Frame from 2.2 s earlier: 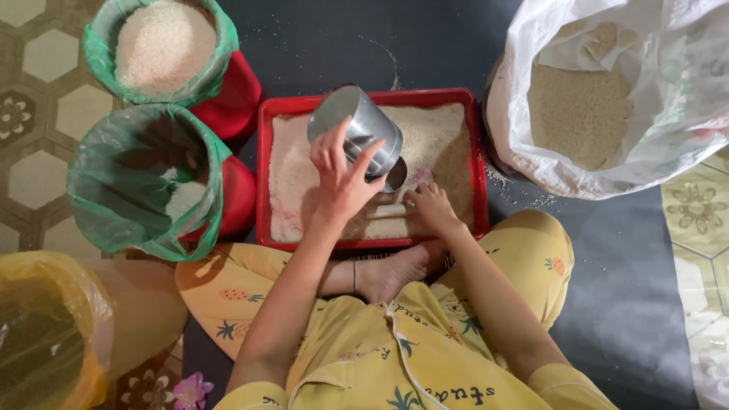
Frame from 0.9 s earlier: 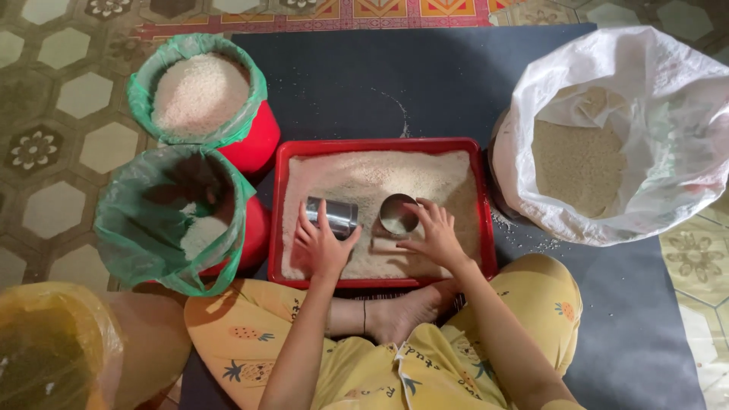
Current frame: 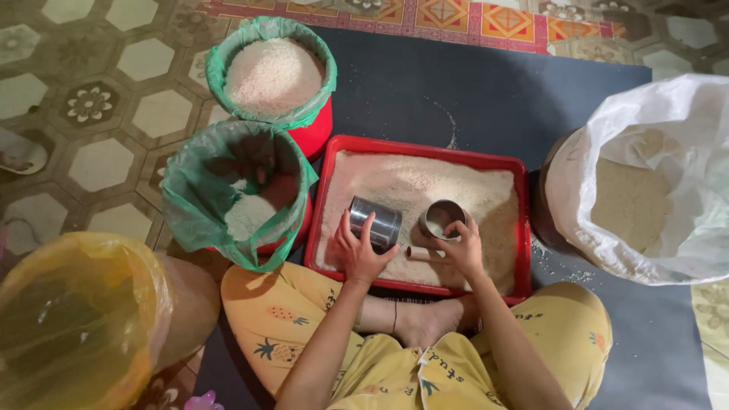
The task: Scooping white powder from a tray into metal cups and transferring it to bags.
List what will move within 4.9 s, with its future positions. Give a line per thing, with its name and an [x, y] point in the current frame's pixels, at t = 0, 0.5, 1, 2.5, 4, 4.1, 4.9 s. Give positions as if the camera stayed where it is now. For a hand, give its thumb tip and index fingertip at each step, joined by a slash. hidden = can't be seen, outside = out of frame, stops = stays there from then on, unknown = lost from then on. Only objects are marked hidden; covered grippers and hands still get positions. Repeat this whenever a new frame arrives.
large shiny steel cup: [375, 222] [373, 225] [372, 225] [372, 230] [403, 202] [397, 200] [429, 188]
small metal measuring can: [442, 223] [446, 220] [428, 221] [290, 157] [491, 219] [494, 219] [487, 213]
left hand: [402, 245]/[373, 213] [397, 249]/[372, 215] [394, 250]/[370, 215] [398, 249]/[366, 223] [415, 237]/[423, 213] [416, 231]/[416, 205] [450, 195]/[408, 174]
right hand: [431, 240]/[445, 234] [434, 233]/[453, 230] [414, 230]/[438, 223] [282, 183]/[255, 177] [497, 219]/[497, 232] [499, 220]/[498, 233] [466, 229]/[473, 233]

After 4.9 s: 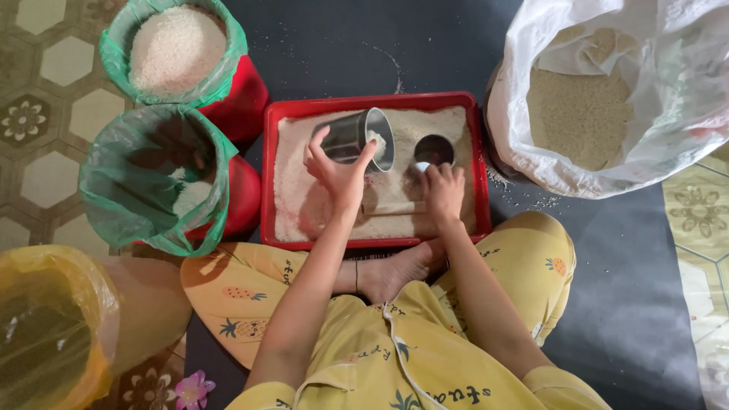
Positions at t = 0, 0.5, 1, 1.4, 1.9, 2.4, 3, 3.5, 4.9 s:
large shiny steel cup: [355, 140] [365, 135] [347, 148] [327, 169] [334, 184] [332, 184] stops
small metal measuring can: [433, 155] [399, 172] [406, 169] [406, 169] [406, 169] [406, 169] [409, 168] [392, 152] [361, 138]
short pale leveling stick: [398, 208] [398, 208] [397, 207] [397, 209] [416, 166] [421, 206] stops
left hand: [378, 144]/[332, 130] [395, 167]/[381, 138] [374, 175]/[366, 148] [358, 173]/[332, 159] [342, 157]/[335, 161] stops
right hand: [419, 176]/[426, 178] [390, 194]/[397, 192] [418, 207]/[418, 193] [415, 216]/[412, 203] [428, 182]/[428, 167] [410, 199]/[424, 164] [399, 189]/[426, 153] [385, 176]/[428, 135] [373, 148]/[396, 145]

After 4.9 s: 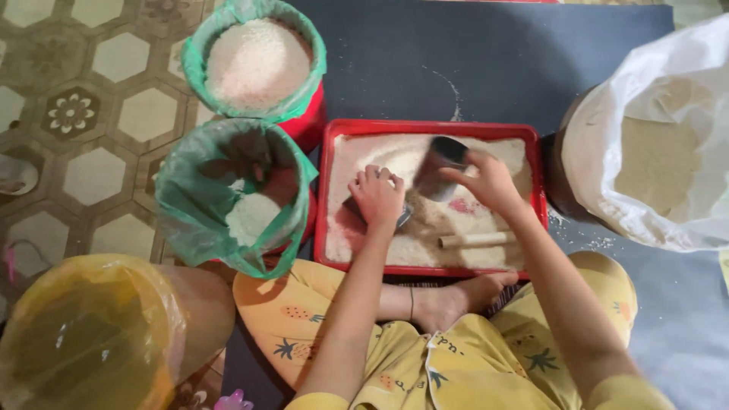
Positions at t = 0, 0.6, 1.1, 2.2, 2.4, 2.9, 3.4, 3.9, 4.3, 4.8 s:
large shiny steel cup: [380, 208] [394, 198] [421, 187] [459, 158] [485, 147] [413, 185] [390, 199] stops
small metal measuring can: [441, 167] [518, 178] [489, 198] [488, 195] [496, 199] [496, 199] [496, 199] [490, 198] [480, 196] [448, 168]
short pale leveling stick: [477, 239] [477, 239] [477, 239] [477, 239] [477, 239] [463, 235] [474, 178] [466, 231] stops
left hand: [393, 179]/[389, 180] [420, 216]/[396, 173] [447, 195]/[409, 170] [486, 187]/[461, 145] [503, 190]/[510, 148] [429, 209]/[428, 173] [419, 208]/[393, 185] [418, 207]/[392, 184] [418, 210]/[393, 185] [424, 210]/[396, 187]
right hand: [440, 175]/[461, 172] [518, 180]/[517, 192] [492, 193]/[489, 203] [459, 212]/[474, 190] [485, 206]/[503, 191] [475, 240]/[472, 224] [478, 191]/[481, 177] [466, 222]/[486, 183] [452, 210]/[490, 169] [429, 170]/[458, 120]

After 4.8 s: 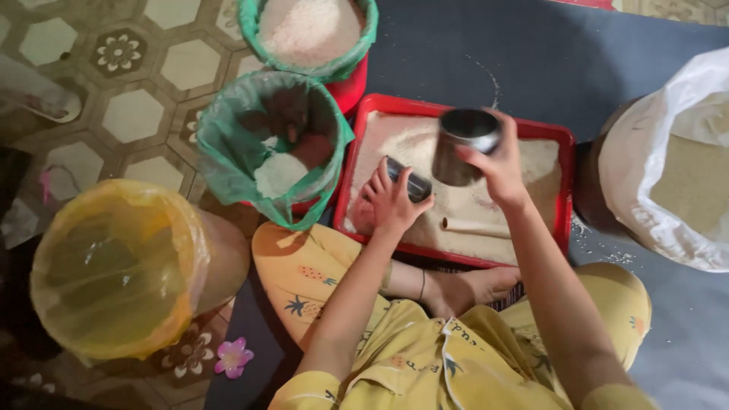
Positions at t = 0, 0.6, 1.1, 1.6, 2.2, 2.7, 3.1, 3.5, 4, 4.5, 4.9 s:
large shiny steel cup: [407, 182] [410, 190] [412, 196] [410, 187] [423, 169] [437, 159] [453, 143] [492, 138] [428, 153] [405, 181] [408, 181]
small metal measuring can: [465, 146] [325, 123] [363, 109] [529, 183] [505, 184] [528, 172] [489, 181] [499, 186] stops
short pale leveling stick: [476, 227] [476, 227] [476, 227] [476, 227] [476, 227] [476, 227] [476, 227] [470, 222] [462, 223] [501, 178] [486, 184]
left hand: [434, 198]/[411, 171] [434, 199]/[404, 176] [438, 203]/[406, 175] [435, 212]/[415, 177] [450, 185]/[422, 155] [440, 142]/[401, 144] [480, 156]/[443, 124] [507, 178]/[517, 140] [449, 178]/[437, 143] [430, 164]/[418, 162] [425, 162]/[418, 161]
right hand: [446, 154]/[483, 110] [294, 146]/[281, 130] [333, 141]/[324, 131] [531, 189]/[535, 195] [504, 189]/[504, 200] [503, 186]/[513, 193] [467, 203]/[479, 198] [478, 230]/[489, 216] [467, 231]/[467, 217] [498, 199]/[507, 183] [487, 202]/[491, 185]

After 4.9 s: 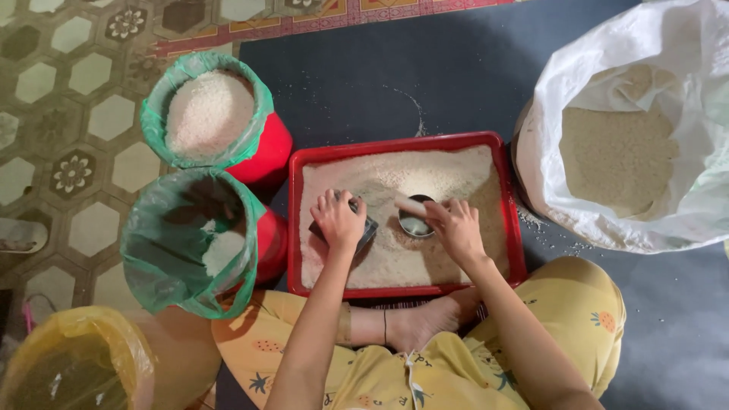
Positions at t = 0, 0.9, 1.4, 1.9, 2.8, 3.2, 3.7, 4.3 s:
small metal measuring can: [418, 218] [415, 221] [391, 220] [334, 218] [214, 180] [227, 177] [448, 204] [478, 193]
short pale leveling stick: [418, 210] [422, 248] stops
left hand: [358, 202]/[351, 203] [353, 202]/[347, 204] [358, 198]/[351, 202] [363, 205]/[353, 199] [359, 198]/[350, 194] [357, 200]/[350, 198] [355, 196]/[350, 198] [376, 254]/[358, 219]
right hand: [429, 224]/[427, 206] [401, 237]/[426, 192] [397, 220]/[432, 180] [345, 241]/[354, 178] [219, 194]/[182, 196] [254, 193]/[210, 190] [459, 209]/[471, 217] [495, 194]/[494, 202]

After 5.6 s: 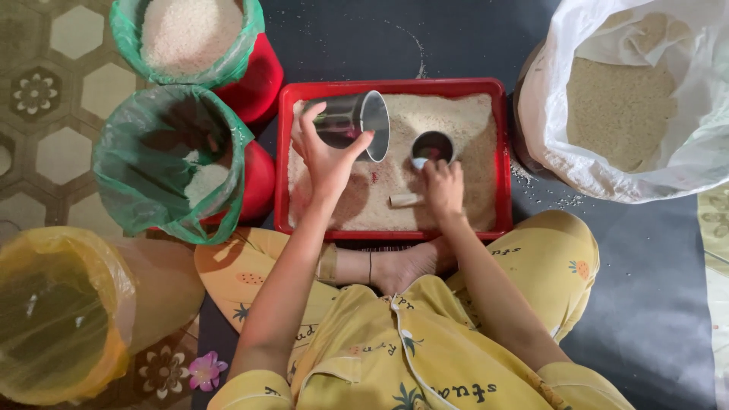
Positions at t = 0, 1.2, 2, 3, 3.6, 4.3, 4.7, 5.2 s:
large shiny steel cup: [347, 125] [341, 164] [341, 179] [336, 179] [336, 179] [341, 189] [346, 168] [345, 133]
small metal measuring can: [432, 153] [418, 160] [418, 160] [363, 113] [225, 77] [223, 90] [361, 130] [464, 135]
short pale leveling stick: [416, 199] [426, 188] [408, 178] [411, 196] stops
left hand: [372, 133]/[326, 104] [367, 184]/[346, 154] [349, 155]/[346, 155] [298, 128]/[284, 128] [268, 126]/[281, 115] [356, 163]/[334, 151] [369, 192]/[346, 151] [370, 166]/[370, 132]
right hand: [420, 171]/[428, 172] [426, 198]/[432, 184] [420, 188]/[421, 173] [346, 141]/[390, 76] [215, 111]/[183, 98] [203, 134]/[197, 124] [362, 145]/[382, 123] [470, 142]/[476, 151]

